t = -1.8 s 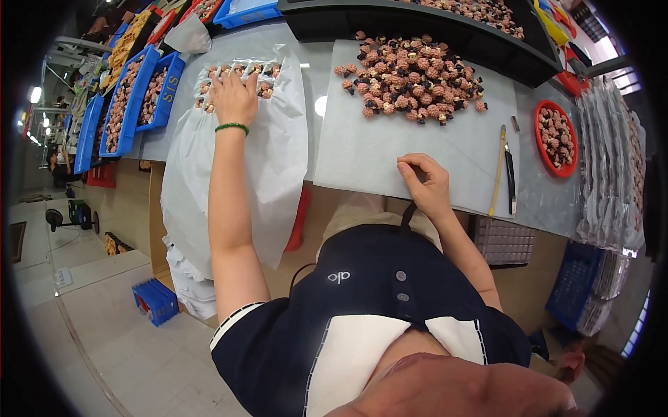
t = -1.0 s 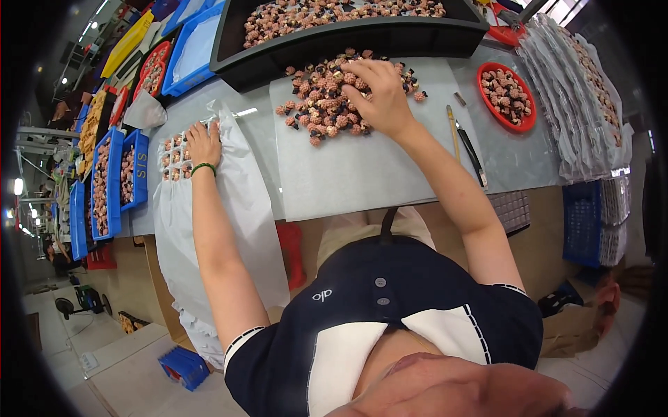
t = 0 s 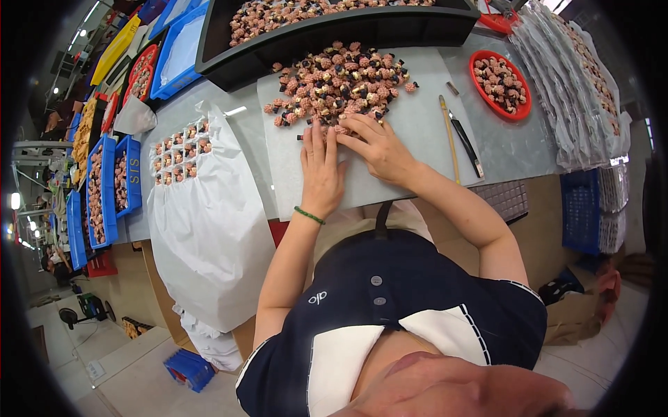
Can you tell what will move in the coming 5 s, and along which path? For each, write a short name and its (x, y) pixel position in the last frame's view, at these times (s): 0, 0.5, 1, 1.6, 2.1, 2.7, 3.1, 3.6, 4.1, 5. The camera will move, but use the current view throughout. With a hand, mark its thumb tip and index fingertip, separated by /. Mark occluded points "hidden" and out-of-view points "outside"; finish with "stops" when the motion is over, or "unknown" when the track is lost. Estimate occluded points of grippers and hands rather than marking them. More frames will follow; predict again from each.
small red sanding strip: (452, 89) (452, 89) (452, 89) (452, 89) (452, 89) (452, 89) (452, 89) (453, 91) (419, 123) (393, 153)
pink figurine with dark hat: hidden hidden hidden (358, 145) (358, 145) (362, 146) (361, 168) (395, 158) (381, 150) (374, 152)
pink figurine with dark hat: hidden hidden (365, 143) (349, 168) (345, 167) (335, 167) (348, 185) (388, 173) (374, 169) hidden
left hand: (343, 163)/(331, 127) (350, 170)/(345, 133) (341, 171)/(338, 145) (343, 168)/(347, 157) (337, 166)/(342, 153) (326, 162)/(335, 152) (347, 162)/(358, 160) (387, 152)/(400, 153) (374, 151)/(384, 145) (366, 148)/(374, 149)
right hand: (362, 150)/(343, 134) (393, 144)/(377, 127) (378, 147)/(371, 134) (359, 169)/(352, 161) (356, 174)/(357, 160) (364, 155)/(369, 146) (364, 176)/(363, 159) (462, 89)/(463, 81) (419, 121)/(414, 109) (389, 157)/(391, 137)

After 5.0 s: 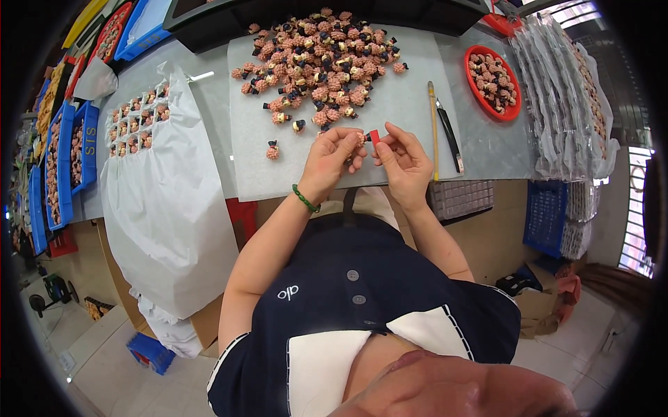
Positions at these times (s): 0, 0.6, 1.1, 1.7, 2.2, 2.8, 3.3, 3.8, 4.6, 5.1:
small red sanding strip: (376, 139) (396, 114) (373, 140) (371, 143) (371, 145) (373, 142) (374, 142) (375, 144) (382, 146) (381, 154)
pink figurine with dark hat: (362, 139) (365, 139) (361, 139) (362, 140) (362, 141) (364, 142) (364, 144) (366, 143) (374, 151) (370, 145)
left hand: (353, 134)/(362, 135) (355, 138)/(366, 133) (354, 136)/(363, 134) (354, 137)/(364, 137) (356, 140)/(363, 136) (361, 142)/(367, 139) (364, 146)/(369, 140) (366, 148)/(364, 141) (376, 159)/(376, 145) (370, 151)/(369, 137)
right hand: (381, 148)/(387, 124) (399, 122)/(400, 106) (379, 149)/(387, 123) (376, 152)/(385, 133) (375, 153)/(381, 141) (378, 149)/(383, 143) (378, 149)/(383, 144) (379, 153)/(385, 149) (386, 150)/(390, 145) (388, 159)/(389, 155)

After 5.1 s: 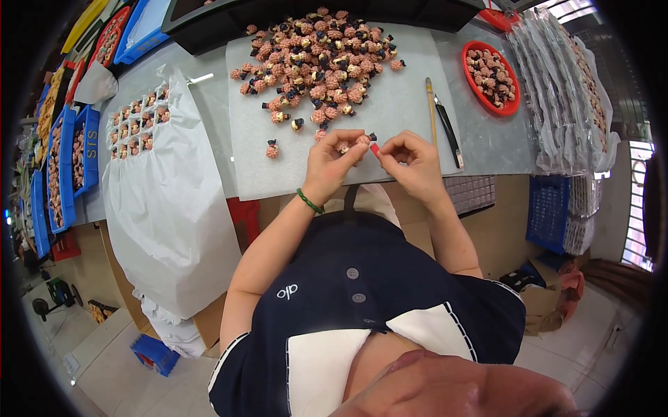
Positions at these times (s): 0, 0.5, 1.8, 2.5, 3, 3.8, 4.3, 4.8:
small red sanding strip: (376, 149) (379, 141) (372, 144) (371, 142) (404, 101) (416, 103) stops
black pen: (449, 131) (449, 131) (449, 131) (449, 131) (449, 131) (479, 119) (499, 121) (502, 117)
pink figurine with dark hat: (365, 141) (363, 140) (362, 143) (361, 142) (362, 139) (407, 125) (434, 121) (431, 122)
pink figurine with dark hat: (342, 148) (341, 148) (340, 150) (339, 150) (339, 148) (391, 133) (417, 127) (415, 129)
left hand: (365, 146)/(363, 133) (360, 142)/(361, 135) (364, 148)/(362, 138) (361, 146)/(359, 138) (359, 141)/(361, 133) (403, 125)/(404, 120) (435, 123)/(431, 115) (434, 124)/(428, 115)
right hand: (383, 154)/(384, 150) (385, 149)/(390, 146) (376, 150)/(379, 146) (375, 150)/(377, 148) (410, 108)/(410, 104) (467, 123)/(468, 107) (471, 120)/(464, 103) (455, 125)/(455, 114)

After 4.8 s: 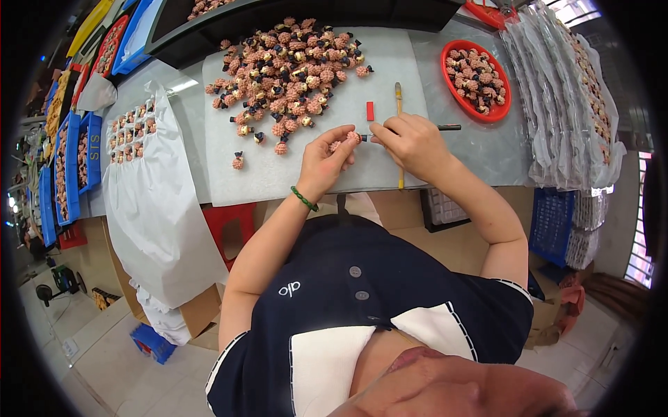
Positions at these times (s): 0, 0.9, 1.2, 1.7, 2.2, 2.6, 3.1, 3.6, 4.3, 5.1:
black pen: (415, 130) (410, 127) (411, 128) (414, 129) (419, 131) (417, 131) (421, 132) (424, 134) (428, 134) (433, 133)
pink figurine with dark hat: (335, 147) (335, 146) (336, 146) (338, 146) (341, 146) hidden hidden hidden (349, 145) hidden
right hand: (381, 140)/(378, 127) (375, 141)/(375, 129) (378, 141)/(382, 132) (385, 141)/(383, 135) (382, 142)/(385, 134) (382, 144)/(382, 134) (383, 142)/(386, 131) (385, 143)/(386, 131) (388, 143)/(388, 129) (393, 143)/(392, 132)

